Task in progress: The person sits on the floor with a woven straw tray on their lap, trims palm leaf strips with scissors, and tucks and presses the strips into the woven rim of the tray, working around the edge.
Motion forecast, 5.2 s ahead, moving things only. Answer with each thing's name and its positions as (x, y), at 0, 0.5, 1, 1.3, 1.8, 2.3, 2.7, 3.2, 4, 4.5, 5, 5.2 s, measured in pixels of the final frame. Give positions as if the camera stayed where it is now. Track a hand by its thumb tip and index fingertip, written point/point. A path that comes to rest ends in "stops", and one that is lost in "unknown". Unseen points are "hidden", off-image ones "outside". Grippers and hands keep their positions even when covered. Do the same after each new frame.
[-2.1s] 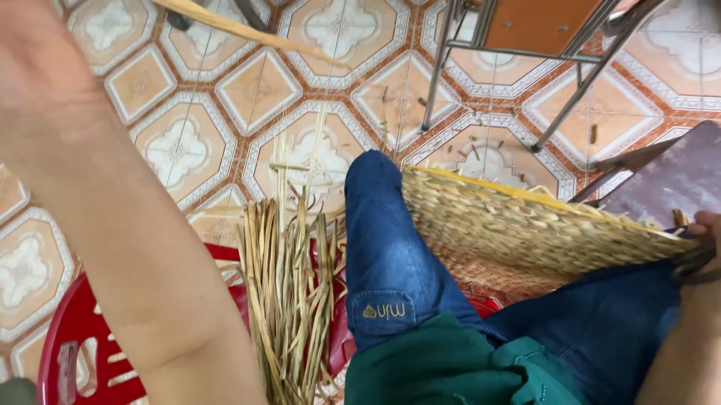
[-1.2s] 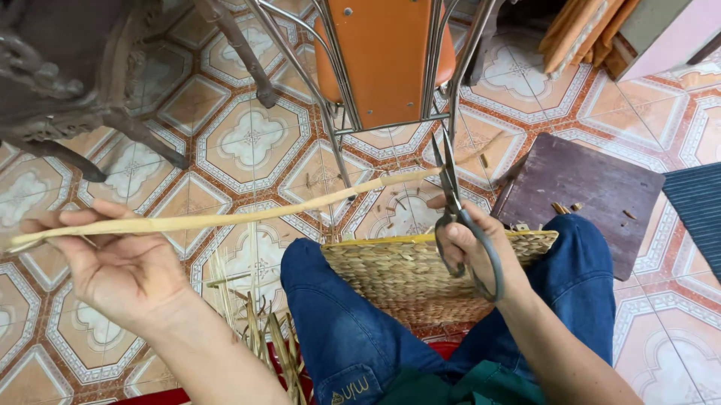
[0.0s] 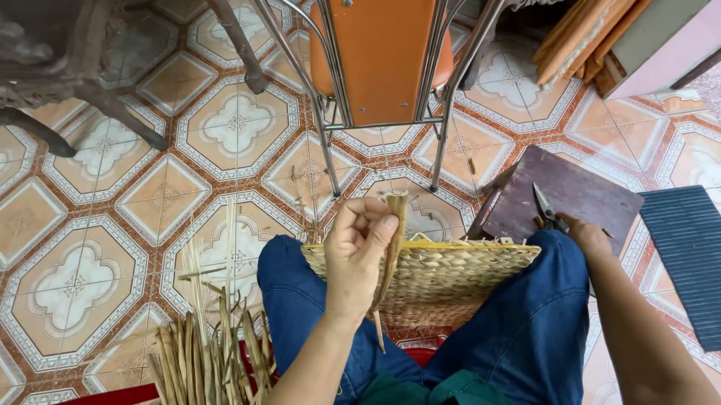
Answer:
dark metal scissors: (550, 218) (550, 217) (550, 217) (550, 217) (550, 217) (550, 217) (554, 221) (556, 224) (504, 246) (510, 230) (498, 234) (499, 235)
long dried palm leaf strip: (391, 259) (438, 236) (422, 240) (422, 246) (416, 244) (424, 242) (405, 262) (396, 271) (427, 226) (425, 235) (445, 254) (446, 254)
left hand: (392, 220)/(388, 210) (429, 248)/(428, 233) (430, 256)/(412, 247) (421, 251)/(408, 248) (407, 252)/(405, 242) (422, 262)/(409, 244) (411, 250)/(407, 242) (393, 234)/(399, 222) (430, 232)/(423, 223) (423, 235)/(419, 224) (440, 254)/(433, 245) (444, 261)/(433, 252)
right hand: (555, 230)/(559, 210) (466, 231)/(461, 208) (439, 246)/(436, 237) (433, 249)/(435, 240) (427, 255)/(431, 238) (436, 240)/(432, 231) (498, 189)/(490, 178) (563, 242)/(564, 234) (513, 292)/(503, 233) (504, 268)/(495, 224) (457, 257)/(475, 228) (456, 258)/(474, 232)

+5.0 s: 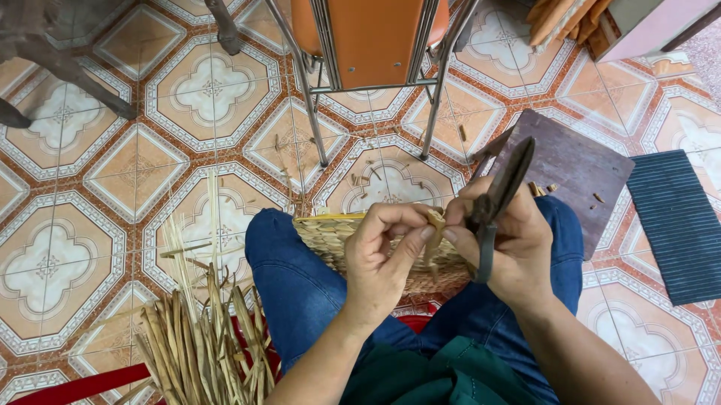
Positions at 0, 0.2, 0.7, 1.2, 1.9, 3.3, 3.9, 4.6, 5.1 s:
dark metal scissors: (491, 208) (492, 210) (479, 229) (481, 215) (491, 207) (476, 205) (533, 198) (523, 189) (525, 192)
long dried palm leaf strip: (435, 231) (436, 231) (432, 240) (433, 237) (426, 233) (396, 220) (368, 211) (372, 216) (366, 214)
thin split palm leaf strip: hidden hidden hidden hidden hidden (459, 196) (494, 195) (537, 159) (530, 171)
left hand: (429, 232)/(422, 222) (433, 238)/(422, 229) (428, 240)/(424, 234) (430, 239)/(420, 238) (422, 231)/(416, 226) (404, 221)/(415, 214) (381, 206)/(401, 193) (364, 216)/(383, 193) (374, 202)/(396, 188)
right hand: (447, 233)/(466, 203) (446, 234)/(465, 206) (439, 239)/(456, 215) (438, 239)/(448, 219) (433, 243)/(458, 198) (420, 224)/(451, 201) (472, 197)/(493, 184) (466, 194)/(484, 186) (480, 191)/(487, 186)

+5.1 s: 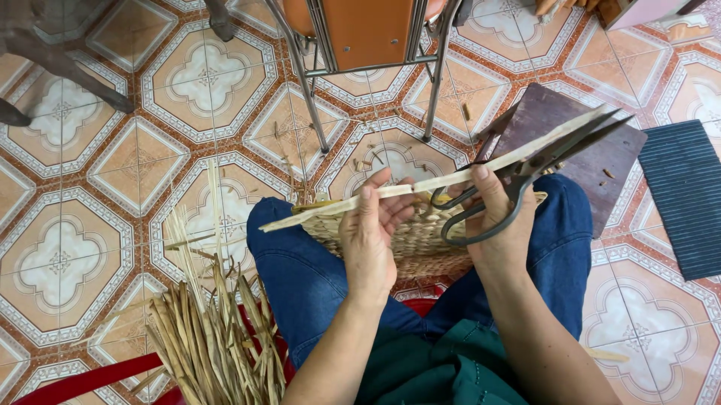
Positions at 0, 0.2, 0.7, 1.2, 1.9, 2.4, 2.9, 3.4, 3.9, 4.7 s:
dark metal scissors: (525, 171) (487, 178) (507, 176) (477, 181) (530, 173) (634, 131) (575, 140) (542, 159) stops
long dried palm leaf strip: (360, 201) (366, 206) (378, 205) (368, 214) (340, 181) (323, 182) (388, 194) (412, 200) (424, 211) (434, 203)
thin split palm leaf strip: (530, 149) (517, 146) (525, 143) (475, 167) (492, 172) (559, 143) (563, 108) (539, 120) stops
left hand: (368, 188)/(391, 173) (383, 195)/(403, 176) (412, 198)/(419, 183) (403, 199)/(413, 182) (374, 188)/(384, 175) (341, 186)/(347, 171) (418, 210)/(423, 193) (434, 214)/(443, 202) (434, 216)/(439, 202) (373, 214)/(389, 204)
right hand: (478, 172)/(485, 167) (441, 192)/(458, 170) (459, 179)/(474, 167) (433, 194)/(452, 176) (474, 172)/(497, 162) (560, 143)/(588, 137) (573, 150)/(579, 140) (564, 184)/(570, 171) (581, 178)/(585, 162) (561, 166)/(546, 165)

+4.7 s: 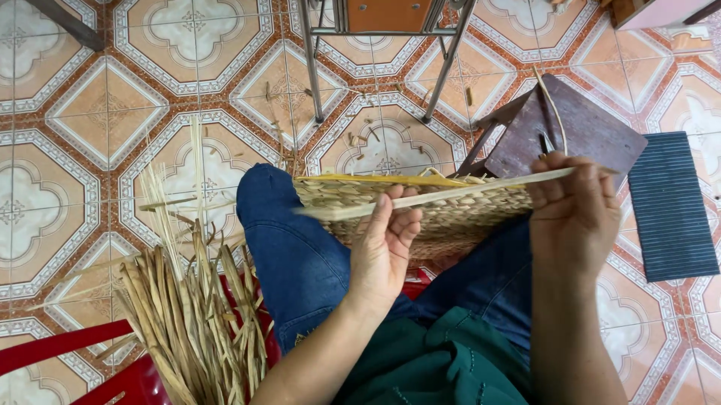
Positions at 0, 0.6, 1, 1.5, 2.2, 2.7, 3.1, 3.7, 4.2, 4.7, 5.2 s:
dark metal scissors: (546, 146) (546, 146) (546, 146) (546, 146) (619, 207) (502, 238) (482, 234) (603, 172) (594, 177) (578, 162) (578, 162)
long dried palm leaf strip: (451, 195) (485, 197) (402, 238) (406, 195) (375, 184) (449, 205) (455, 215) (442, 215) (418, 228) (486, 207) (538, 226)
left hand: (383, 201)/(400, 191) (356, 224)/(368, 213) (327, 207)/(339, 199) (397, 181)/(410, 169) (363, 164)/(366, 158) (443, 188)/(441, 186) (449, 198)/(450, 193) (437, 199)/(442, 196) (408, 192)/(417, 194) (476, 212)/(485, 203) (442, 252)/(443, 243)
right hand: (592, 169)/(576, 166) (668, 190)/(655, 186) (628, 178)/(626, 173) (564, 190)/(570, 185) (614, 229)/(633, 209) (487, 271)/(501, 209) (465, 270)/(477, 210) (579, 190)/(597, 158) (589, 190)/(607, 179) (593, 186)/(579, 164) (696, 214)/(676, 217)

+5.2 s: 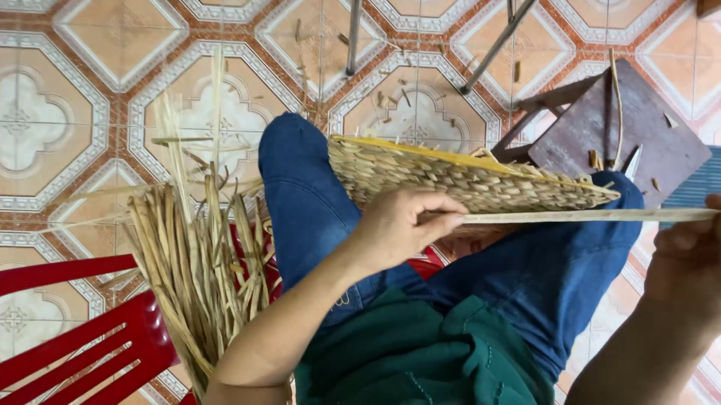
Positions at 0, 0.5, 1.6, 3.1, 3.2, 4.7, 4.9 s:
long dried palm leaf strip: (563, 216) (503, 238) (394, 196) (356, 154) (354, 156) (365, 23) (374, 41)
woven straw tray: (462, 191) (462, 191) (452, 182) (452, 182) (441, 182) (446, 185) (450, 188)
left hand: (461, 226)/(463, 217) (393, 223)/(391, 216) (354, 143)/(356, 134) (305, 125)/(320, 130) (301, 143)/(315, 137) (338, 138)/(338, 137) (338, 140)/(338, 136)
right hand: outside/(706, 231) (693, 270)/(682, 264) (377, 163)/(376, 177) (357, 153)/(357, 153) (368, 165)/(366, 158) outside outside

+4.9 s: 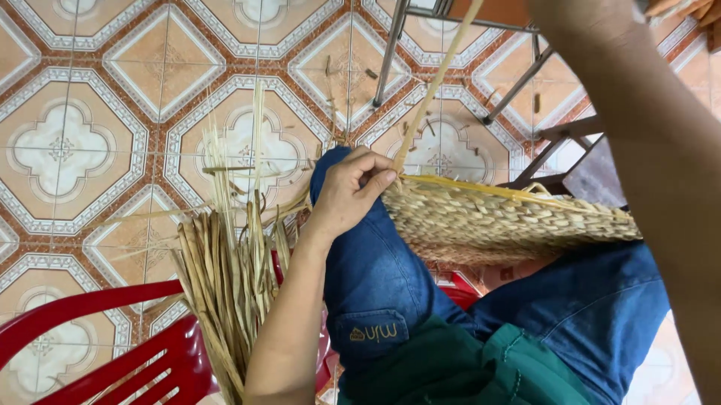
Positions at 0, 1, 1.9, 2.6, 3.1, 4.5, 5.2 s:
long dried palm leaf strip: (436, 84) (417, 54) (411, 57) (412, 61) (378, 99) (406, 262) (426, 88)
right hand: outside/(493, 5) (411, 101)/(409, 119) (403, 124)/(405, 135) (402, 127)/(403, 138) (402, 160)/(404, 163) (402, 298)/(389, 276) unknown

